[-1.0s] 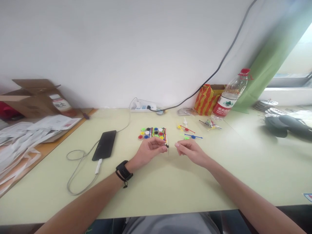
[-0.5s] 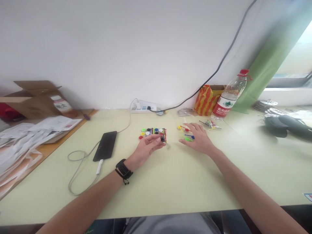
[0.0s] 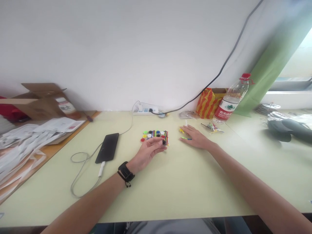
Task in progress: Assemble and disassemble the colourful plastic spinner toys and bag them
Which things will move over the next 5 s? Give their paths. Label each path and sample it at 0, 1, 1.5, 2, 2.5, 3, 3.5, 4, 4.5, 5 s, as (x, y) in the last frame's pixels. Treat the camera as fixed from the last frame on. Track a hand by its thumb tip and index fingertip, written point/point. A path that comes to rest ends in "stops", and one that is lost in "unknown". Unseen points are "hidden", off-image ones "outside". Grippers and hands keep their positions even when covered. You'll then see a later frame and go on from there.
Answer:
black spinner toy: (164, 142) (164, 144) (170, 158) (171, 160) (177, 160) (171, 159) stops
yellow spinner toy: (181, 131) (170, 179) (174, 180) (172, 167) (161, 167) stops
green spinner toy: (185, 138) (184, 195) (179, 178) (178, 171) (174, 168) stops
blue spinner toy: (189, 138) (189, 198) (183, 175) (184, 165) (185, 163) stops
red spinner toy: (188, 145) (184, 181) (180, 168) (178, 163) stops
white spinner toy: (183, 137) (172, 166) (172, 165) (171, 165) (167, 164) (165, 162) stops
clear plastic bag: (189, 115) (189, 115) (189, 115) (189, 115) (189, 115) (189, 115) (196, 114) (176, 138) (175, 141) (172, 139)
left hand: (163, 142)/(164, 140) (161, 140)/(164, 141) (172, 155)/(173, 156) (173, 171)/(180, 157) (173, 173)/(182, 158) (179, 139)/(183, 139) (168, 121)/(170, 109) (173, 135)/(169, 137) (171, 125)/(168, 131) (167, 122)/(164, 128)
right hand: (181, 140)/(180, 128) (179, 202)/(172, 190) (173, 189)/(168, 151) (177, 180)/(170, 148) (182, 141)/(180, 140) (189, 121)/(189, 120) (199, 112)/(200, 111) (179, 123)/(172, 115) (174, 126)/(169, 120) (177, 126)/(179, 126)

